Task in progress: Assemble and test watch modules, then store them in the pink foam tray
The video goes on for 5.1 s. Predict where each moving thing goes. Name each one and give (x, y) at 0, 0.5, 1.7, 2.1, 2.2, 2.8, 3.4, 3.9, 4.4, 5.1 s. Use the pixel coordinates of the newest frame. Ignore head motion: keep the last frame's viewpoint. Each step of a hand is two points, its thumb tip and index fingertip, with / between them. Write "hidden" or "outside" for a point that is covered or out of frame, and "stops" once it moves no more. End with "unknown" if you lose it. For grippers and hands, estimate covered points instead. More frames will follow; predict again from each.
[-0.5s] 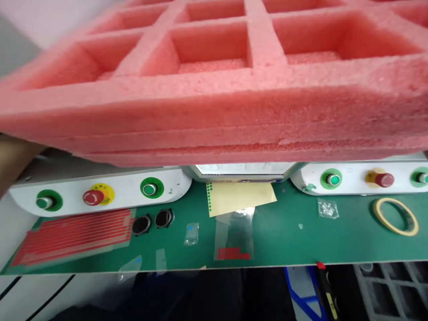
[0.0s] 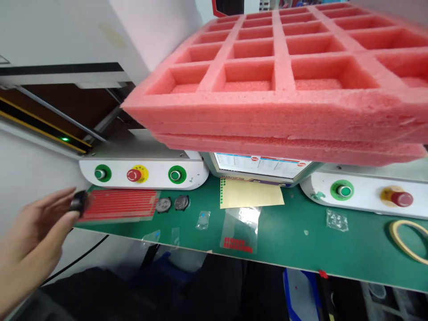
round black watch module: (163, 205) (163, 205) (165, 205) (184, 227) (196, 241) outside outside outside outside outside
round black watch module: (182, 202) (182, 202) (182, 201) (201, 248) (310, 295) (387, 320) stops
round black watch module: hidden (173, 258) (240, 232) stops
round black watch module: hidden outside (278, 233) stops
clear protective film piece: (175, 236) (175, 236) (175, 236) (175, 236) (175, 236) (175, 236) (175, 236) (175, 236) (178, 237) outside

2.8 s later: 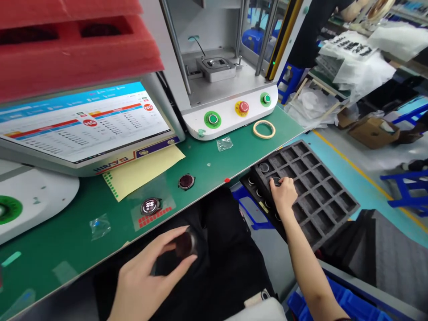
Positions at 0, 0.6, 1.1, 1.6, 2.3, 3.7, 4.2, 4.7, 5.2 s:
round black watch module: (185, 243) (183, 245) outside outside outside (286, 195) (285, 197) stops
clear protective film piece: (65, 273) (65, 273) (65, 273) (69, 273) outside hidden hidden hidden hidden
left hand: (191, 254)/(185, 231) (168, 237)/(190, 229) outside/(139, 306) outside outside (207, 255)/(208, 239) (205, 262)/(203, 243) (192, 268)/(191, 250) (188, 276)/(189, 257)
right hand: (275, 179)/(280, 182) (276, 187)/(274, 187) (179, 232)/(172, 234) (67, 287)/(66, 288) outside (283, 193)/(286, 194) (285, 195)/(284, 192) (282, 194)/(287, 195) (271, 176)/(275, 176)

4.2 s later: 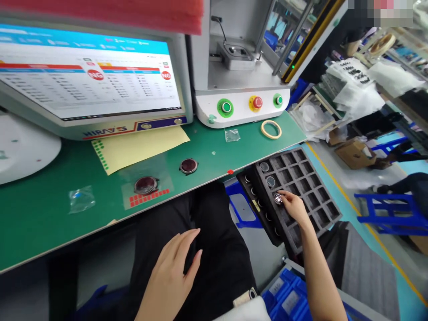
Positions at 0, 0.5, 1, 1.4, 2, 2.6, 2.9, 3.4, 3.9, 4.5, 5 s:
round black watch module: (271, 181) (271, 181) (270, 181) (170, 248) (118, 290) (252, 188) (272, 181) (266, 185) (271, 183) stops
round black watch module: (146, 185) (146, 185) (146, 185) (146, 185) (146, 185) (146, 185) (146, 185) (146, 185) (146, 185) (161, 238) (168, 296)
left hand: (199, 250)/(199, 231) (184, 256)/(184, 237) (177, 263)/(180, 245) (143, 257)/(173, 252) (84, 305)/(128, 264) (170, 259)/(177, 242) (190, 249)/(194, 238) (195, 251)/(202, 245) (138, 197)/(145, 184) (137, 245)/(164, 228) (155, 317)/(166, 295)
right hand: (279, 196)/(277, 193) (276, 195)/(280, 196) (268, 176)/(272, 176) (175, 267)/(162, 270) (116, 312)/outside (252, 191)/(252, 190) (272, 183)/(270, 182) (261, 181)/(259, 178) (195, 215)/(188, 218) (198, 238)/(189, 235) (178, 294)/(170, 308)

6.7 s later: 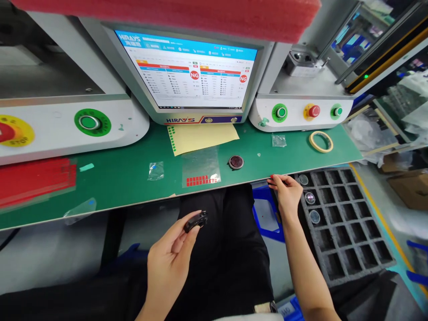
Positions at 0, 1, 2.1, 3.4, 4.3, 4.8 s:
round black watch module: (196, 221) (201, 171) stops
round black watch module: (235, 162) (234, 162) (234, 162) (225, 279) (230, 296) (189, 250)
left hand: (197, 227)/(196, 214) (198, 182)/(205, 170) (191, 212)/(199, 207) (230, 286)/(230, 284) (221, 304)/(234, 298) (186, 250)/(187, 244)
right hand: (272, 174)/(273, 177) (229, 165)/(236, 152) (278, 186)/(282, 172) (246, 288)/(243, 303) (250, 289)/(241, 309) (266, 187)/(267, 189)

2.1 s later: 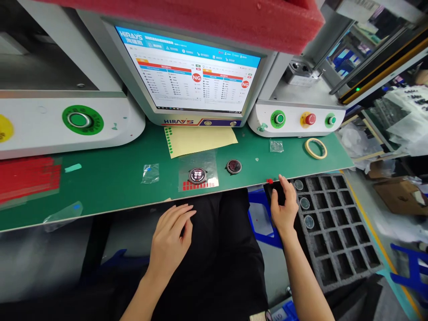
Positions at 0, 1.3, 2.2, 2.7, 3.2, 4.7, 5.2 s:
round black watch module: (233, 167) (225, 292) (231, 310) (187, 260) (192, 246) (216, 215) (216, 215)
left hand: (187, 218)/(196, 212) (231, 299)/(231, 298) (222, 320)/(236, 314) (184, 260)/(185, 254) (193, 248)/(195, 242) (212, 216)/(212, 218) (211, 217)/(213, 218)
right hand: (276, 191)/(281, 178) (247, 302)/(246, 320) (252, 302)/outside (266, 193)/(265, 195) (265, 180)/(265, 184) (216, 185)/(213, 183) (218, 184)/(215, 187)

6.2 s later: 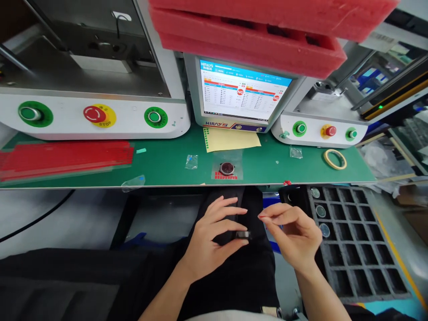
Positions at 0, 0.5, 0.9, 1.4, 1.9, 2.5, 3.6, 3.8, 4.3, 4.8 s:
round black watch module: (242, 235) (259, 274) (260, 275) (257, 273) (241, 236) (254, 269) (257, 251) (257, 251) (255, 252) (234, 235)
small red sticker: (261, 218) (263, 231) (263, 234) (263, 236) (273, 214) (256, 219) (263, 265) (262, 262) (260, 260) (229, 226)
left hand: (245, 237)/(246, 235) (262, 283)/(261, 266) (265, 286)/(262, 267) (261, 286)/(260, 267) (245, 240)/(244, 236) (250, 314)/(257, 256) (256, 270)/(258, 233) (255, 270)/(257, 234) (253, 268)/(257, 234) (233, 226)/(243, 237)
right hand: (264, 220)/(273, 227) (265, 236)/(276, 224) (264, 233)/(269, 223) (265, 236)/(264, 239) (258, 243)/(274, 217) (259, 270)/(259, 221) (262, 263)/(265, 269) (261, 261)/(265, 268) (259, 258)/(261, 247) (291, 239)/(288, 236)

